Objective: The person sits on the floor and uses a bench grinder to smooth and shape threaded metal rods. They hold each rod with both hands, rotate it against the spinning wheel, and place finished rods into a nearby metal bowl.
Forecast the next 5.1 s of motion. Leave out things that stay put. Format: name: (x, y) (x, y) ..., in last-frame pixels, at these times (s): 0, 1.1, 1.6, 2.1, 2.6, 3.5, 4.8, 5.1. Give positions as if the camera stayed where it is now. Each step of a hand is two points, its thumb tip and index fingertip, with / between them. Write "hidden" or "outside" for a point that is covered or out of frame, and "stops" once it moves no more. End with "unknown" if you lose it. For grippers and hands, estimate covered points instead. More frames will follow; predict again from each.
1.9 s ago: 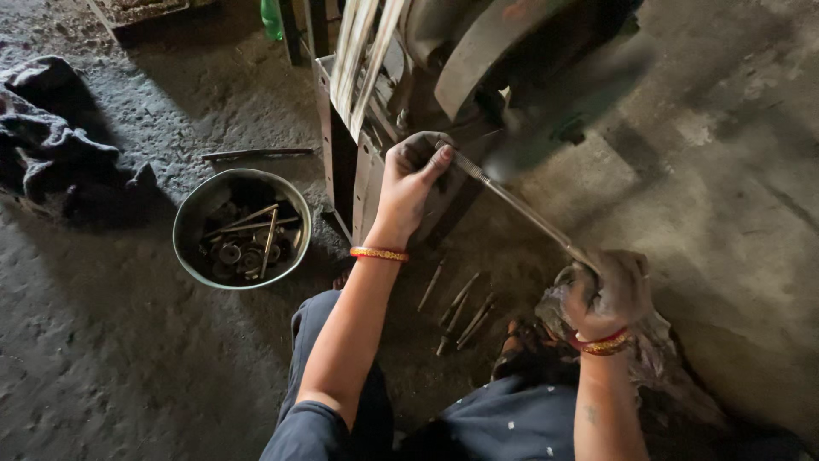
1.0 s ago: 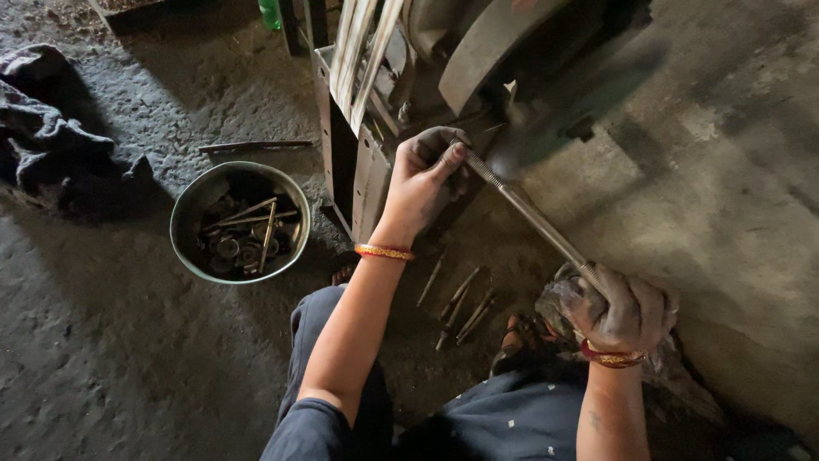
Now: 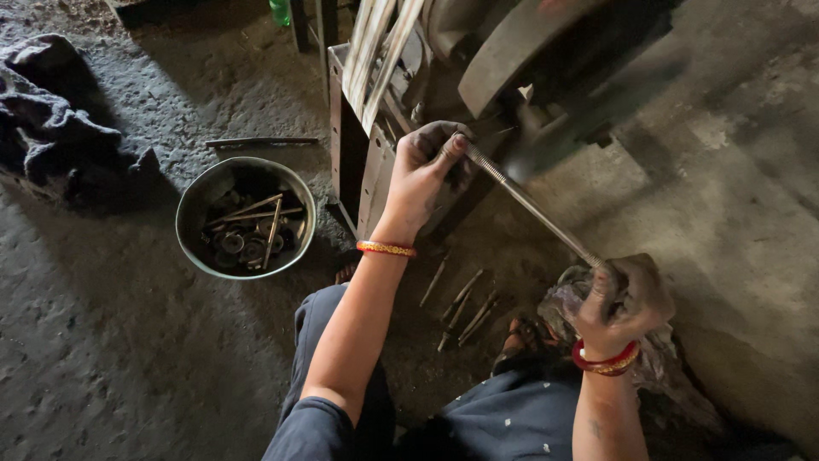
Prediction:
threaded metal rod: (534, 209) (544, 213) (540, 213) (543, 215) (536, 210) (512, 187) (507, 189) (519, 198)
left hand: (464, 140)/(469, 138) (476, 148)/(477, 155) (473, 146)/(476, 141) (477, 148)/(479, 142) (469, 139)/(472, 141) (444, 132)/(446, 125) (429, 123)/(432, 122) (449, 133)/(451, 128)
right hand: (602, 266)/(607, 266) (616, 265)/(617, 266) (599, 271)/(611, 260) (605, 280)/(615, 261) (621, 257)/(605, 280) (578, 234)/(595, 233) (570, 236)/(591, 232) (597, 261)/(603, 249)

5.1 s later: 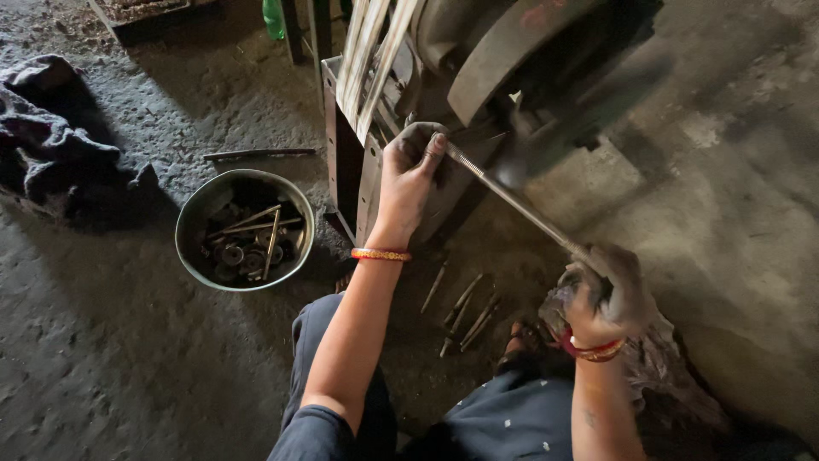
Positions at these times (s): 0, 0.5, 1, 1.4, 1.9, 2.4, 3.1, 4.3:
threaded metal rod: (513, 200) (510, 203) (480, 181) (465, 172) (491, 188) (515, 214) (480, 181) (511, 205)
left hand: (442, 138)/(445, 133) (436, 133)/(442, 130) (406, 122)/(410, 112) (391, 116)/(390, 101) (423, 129)/(424, 121) (450, 151)/(452, 141) (413, 131)/(413, 122) (443, 154)/(440, 138)
right hand: (591, 260)/(597, 248) (576, 264)/(590, 251) (537, 234)/(555, 229) (519, 219)/(537, 211) (552, 243)/(570, 237) (573, 278)/(587, 265) (544, 235)/(554, 235) (571, 268)/(578, 261)

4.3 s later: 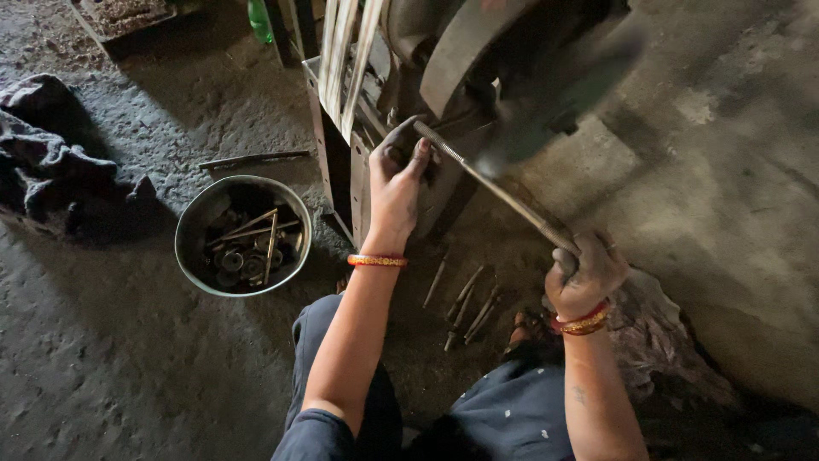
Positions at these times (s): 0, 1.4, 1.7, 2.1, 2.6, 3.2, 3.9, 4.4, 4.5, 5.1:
threaded metal rod: (496, 188) (452, 160) (468, 158) (508, 186) (517, 201) (488, 178) (464, 168) (512, 193) (512, 195) (486, 179)
left hand: (425, 142)/(421, 126) (381, 127)/(377, 106) (393, 140)/(384, 128) (431, 144)/(434, 133) (443, 151)/(448, 150) (412, 135)/(420, 134) (378, 121)/(384, 119) (432, 137)/(438, 141) (438, 142)/(445, 147) (403, 130)/(410, 130)
right hand: (561, 248)/(570, 241) (520, 202)/(529, 199) (540, 196)/(546, 191) (583, 227)/(589, 216) (593, 247)/(602, 233) (558, 225)/(566, 219) (528, 211)/(535, 211) (575, 244)/(587, 239) (583, 249)/(587, 249) (552, 226)/(560, 229)

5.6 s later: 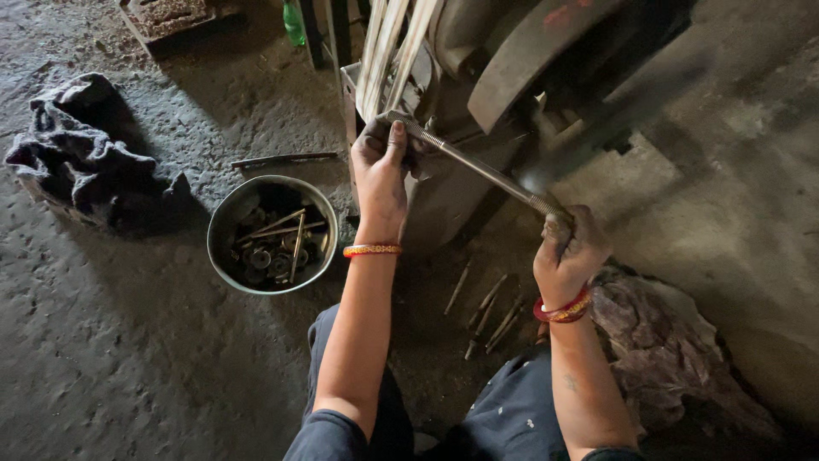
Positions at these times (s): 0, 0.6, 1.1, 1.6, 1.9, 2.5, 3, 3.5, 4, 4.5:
threaded metal rod: (481, 168) (508, 190) (536, 213) (516, 196) (493, 183) (492, 183) (533, 206) (525, 202) (491, 181) (497, 184)
left hand: (399, 125)/(405, 124) (432, 132)/(439, 132) (462, 155)/(467, 159) (441, 145)/(447, 149) (413, 137)/(417, 138) (414, 134)/(420, 135) (459, 154)/(461, 155) (450, 153)/(457, 148) (406, 138)/(412, 131) (411, 134)/(422, 126)
right hand: (549, 213)/(553, 221) (574, 241)/(581, 241) (603, 271)/(614, 259) (592, 246)/(591, 250) (566, 228)/(567, 236) (563, 232)/(569, 230) (611, 257)/(615, 257) (595, 250)/(606, 245) (558, 219)/(562, 221) (560, 230)/(571, 223)

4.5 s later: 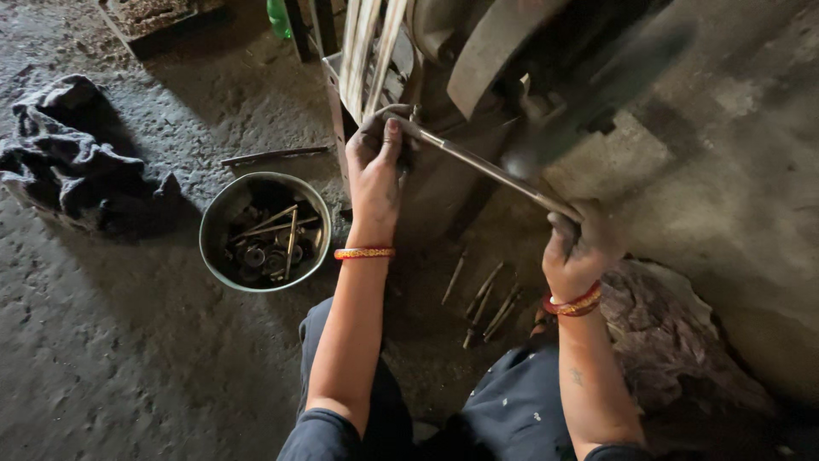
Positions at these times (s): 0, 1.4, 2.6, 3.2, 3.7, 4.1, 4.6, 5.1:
threaded metal rod: (486, 168) (504, 177) (531, 190) (560, 198) (534, 187) (491, 166) (488, 167) (527, 187)
left hand: (397, 119)/(408, 111) (420, 131)/(430, 128) (448, 141)/(456, 134) (474, 149)/(480, 146) (451, 143)/(459, 127) (410, 129)/(416, 114) (404, 128)/(408, 114) (446, 142)/(447, 132)
right hand: (552, 212)/(564, 205) (576, 219)/(587, 216) (605, 232)/(617, 227) (635, 242)/(640, 239) (614, 230)/(623, 221) (565, 201)/(575, 197) (562, 202)/(571, 197) (606, 229)/(616, 224)

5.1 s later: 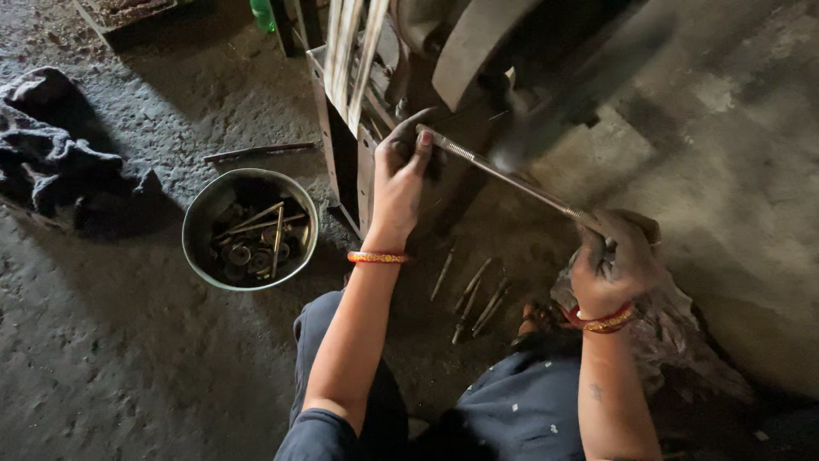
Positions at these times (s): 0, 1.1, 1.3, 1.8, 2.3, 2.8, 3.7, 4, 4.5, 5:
threaded metal rod: (509, 177) (479, 164) (468, 159) (468, 158) (516, 182) (504, 178) (473, 158) (499, 172) (524, 190) (496, 171)
left hand: (427, 133)/(428, 123) (393, 125)/(396, 106) (380, 119)/(385, 103) (382, 116)/(389, 105) (432, 138)/(426, 115) (419, 161)/(419, 114) (388, 118)/(394, 108) (418, 125)/(422, 116) (440, 137)/(447, 129) (413, 129)/(413, 119)
right hand: (588, 217)/(597, 212) (561, 195)/(576, 198) (545, 189)/(562, 190) (545, 188)/(559, 189) (604, 218)/(607, 228) (587, 203)/(590, 214) (552, 188)/(562, 194) (573, 206)/(589, 211) (596, 227)/(617, 233) (578, 218)/(587, 209)

